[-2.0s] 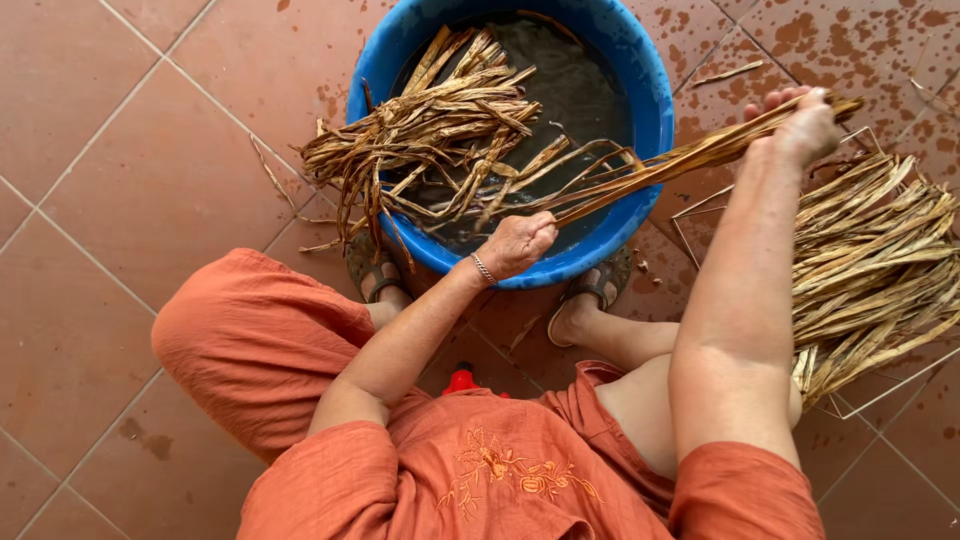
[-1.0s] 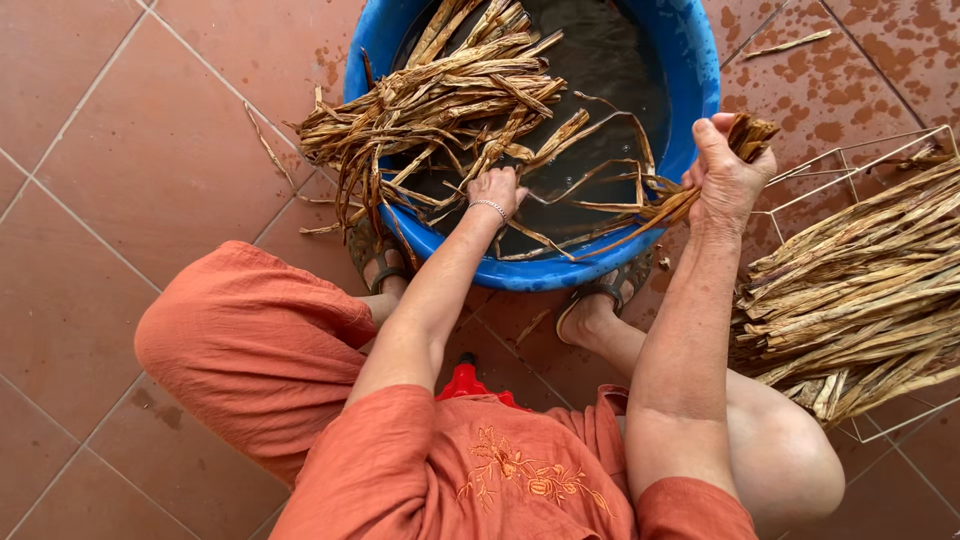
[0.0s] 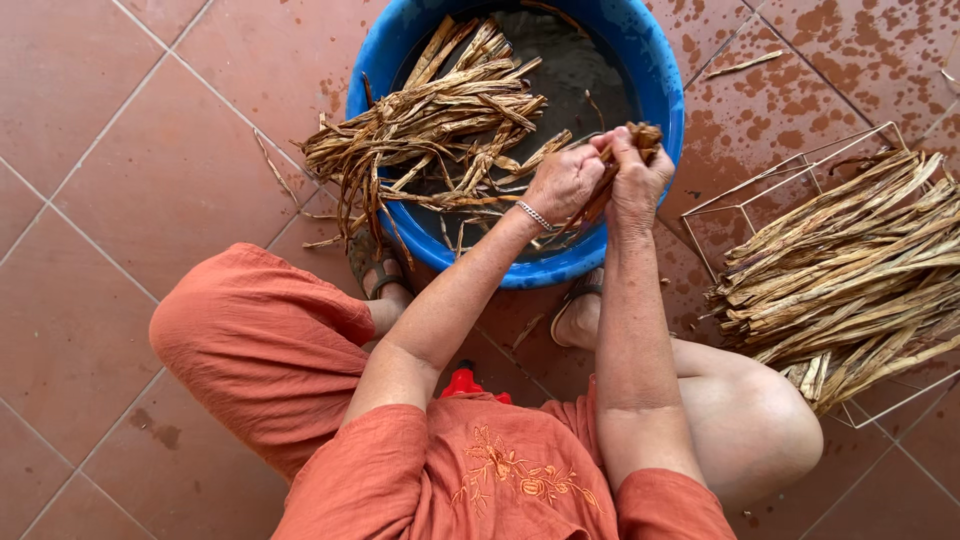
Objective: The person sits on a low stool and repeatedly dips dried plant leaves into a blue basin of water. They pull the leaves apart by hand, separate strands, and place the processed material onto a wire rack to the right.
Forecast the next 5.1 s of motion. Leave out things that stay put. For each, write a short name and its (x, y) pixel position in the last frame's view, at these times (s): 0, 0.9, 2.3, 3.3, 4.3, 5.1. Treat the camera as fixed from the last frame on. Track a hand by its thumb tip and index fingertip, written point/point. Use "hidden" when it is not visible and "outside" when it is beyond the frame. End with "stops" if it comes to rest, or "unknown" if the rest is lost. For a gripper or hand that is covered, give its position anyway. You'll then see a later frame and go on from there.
long bunch of wet leaf strips: (607, 180) (660, 206) (591, 204) (625, 170) (651, 193) (693, 196)
left hand: (598, 157)/(604, 161) (548, 245)/(544, 250) (552, 223)/(560, 216) (609, 183)/(598, 185) (578, 238)/(570, 240) (467, 265)/(469, 262)
right hand: (618, 128)/(615, 134) (769, 162)/(764, 163) (604, 173)/(600, 170) (625, 147)/(619, 153) (728, 143)/(727, 143) (819, 141)/(806, 143)

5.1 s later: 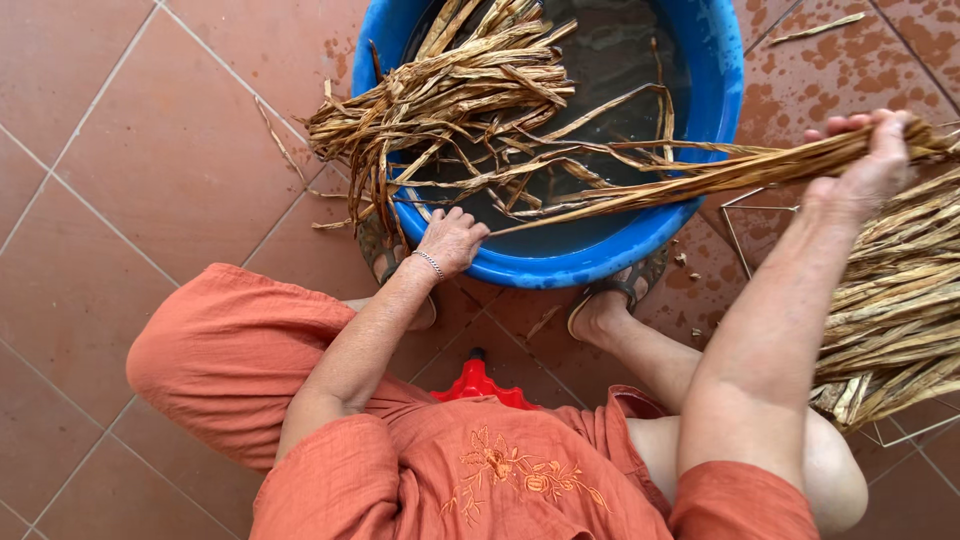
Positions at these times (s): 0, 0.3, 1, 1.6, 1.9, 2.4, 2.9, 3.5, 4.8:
long bunch of wet leaf strips: (735, 172) (699, 190) (616, 197) (612, 173) (647, 125) (697, 120) (736, 146) (722, 167) (676, 169)
left hand: (484, 239)/(486, 235) (543, 201)/(549, 190) (560, 174)/(570, 176) (617, 121)/(617, 120) (637, 117)/(627, 116) (627, 157)/(617, 163) (573, 203)/(568, 207) (522, 208)/(523, 194) (560, 219)/(568, 108)
right hand: (892, 118)/(875, 119) (775, 129)/(772, 137) (617, 140)/(612, 137) (623, 110)/(611, 101) (666, 72)/(657, 78) (794, 31)/(786, 35) (910, 67)/(917, 69) (801, 72)/(822, 70) (730, 97)/(726, 104)

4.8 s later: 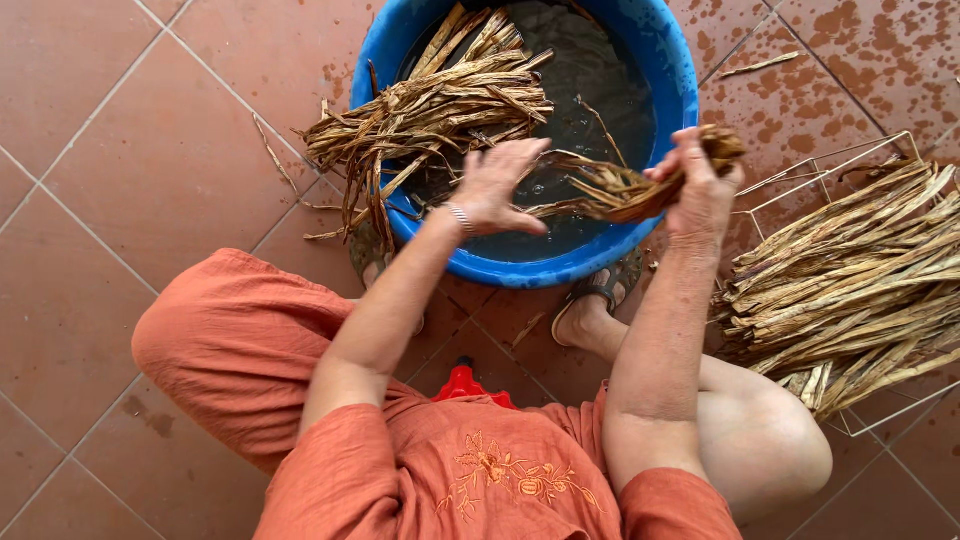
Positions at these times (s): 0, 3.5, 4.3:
long bunch of wet leaf strips: (645, 192) (879, 286) (856, 267)
right hand: (688, 129)/(685, 135) (880, 370)/(888, 364) (678, 317)/(690, 277)

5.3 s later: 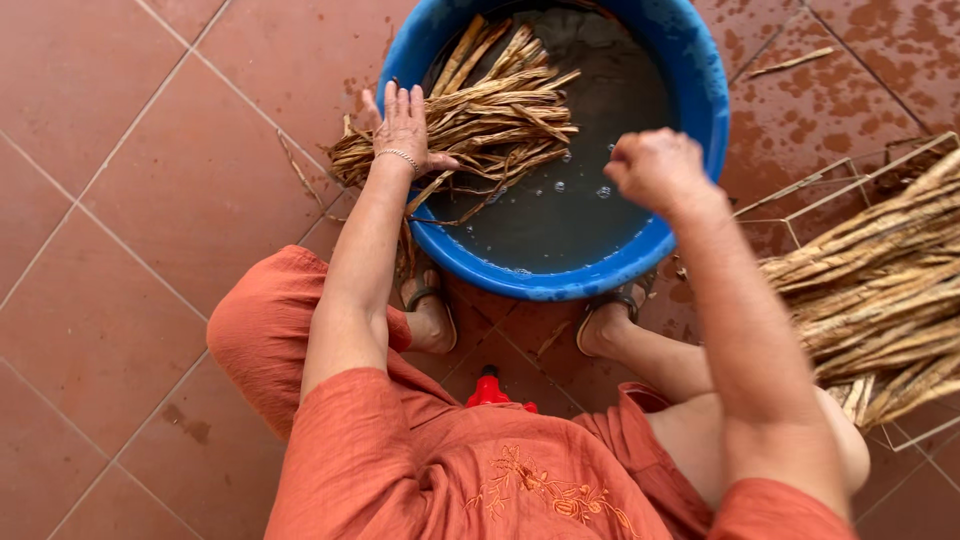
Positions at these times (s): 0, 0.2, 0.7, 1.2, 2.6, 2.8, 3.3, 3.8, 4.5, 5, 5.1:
thick tied bundle of dried leaves: (458, 123) (456, 131) (452, 144) (447, 162) (441, 166) stops
thin bunch of leaf strands: hidden hidden hidden hidden (634, 161) (621, 162) (623, 205) (654, 204) (611, 208) (596, 220) (607, 199)
left hand: (460, 171)/(416, 83) (457, 211)/(427, 119) (415, 150)/(436, 136) (427, 187)/(440, 158) (632, 174)/(638, 176) (613, 174)/(615, 183) (605, 216)/(604, 227) (596, 235)/(592, 245) (501, 271)/(500, 263) (478, 163)/(478, 159) (480, 161)/(478, 157)
right hand: (606, 173)/(613, 161) (543, 228)/(547, 224) (549, 225)/(552, 223) (515, 216)/(526, 209) (647, 155)/(640, 145) (626, 159)/(608, 160) (675, 144)/(658, 147) (765, 125)/(758, 121) (716, 140)/(702, 135) (601, 188)/(598, 184) (595, 179)/(594, 180)

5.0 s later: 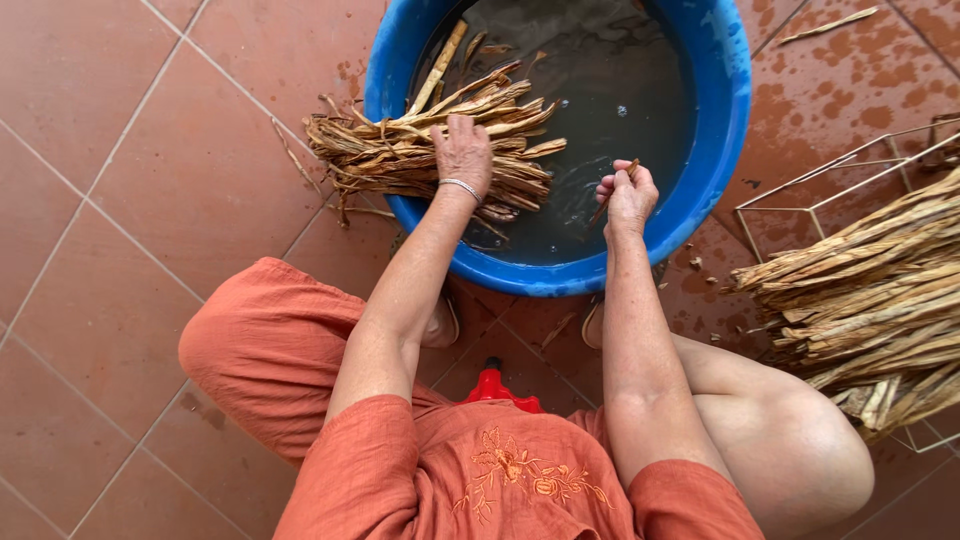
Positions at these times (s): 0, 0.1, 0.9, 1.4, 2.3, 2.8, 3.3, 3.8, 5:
thin bunch of leaf strands: (607, 201) (619, 178) (612, 160) (639, 186) (666, 194) (645, 202) (626, 207) (611, 211) (528, 195)
left hand: (481, 143)/(481, 139) (483, 141)/(482, 136) (608, 169)/(598, 174) (628, 200)/(615, 204) (601, 232)/(594, 234) (526, 248)/(521, 250) (482, 257)/(484, 233) (478, 186)/(473, 183) (520, 203)/(518, 202)
right hand: (613, 166)/(610, 162) (606, 157)/(605, 158) (616, 147)/(599, 148) (681, 134)/(669, 135) (804, 113)/(800, 104) unknown

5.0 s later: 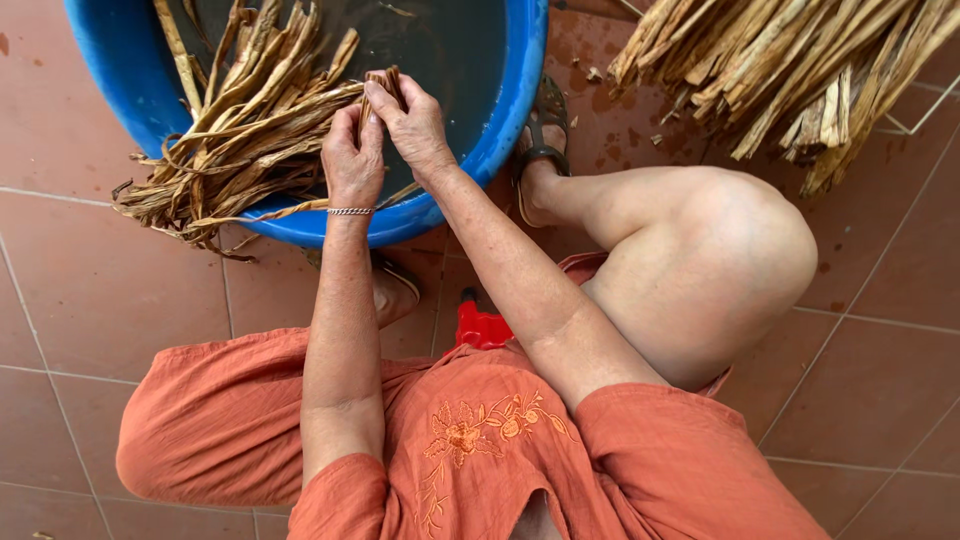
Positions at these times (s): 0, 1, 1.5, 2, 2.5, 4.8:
thin bunch of leaf strands: (375, 99) (485, 55) outside outside (441, 100) hidden
left hand: (374, 112)/(375, 112) (471, 93)/(468, 100) (457, 103)/(457, 116) (412, 148)/(411, 149) (344, 90)/(339, 77) (418, 141)/(419, 134)
right hand: (369, 79)/(363, 79) outside outside outside (419, 67)/(415, 60) unknown

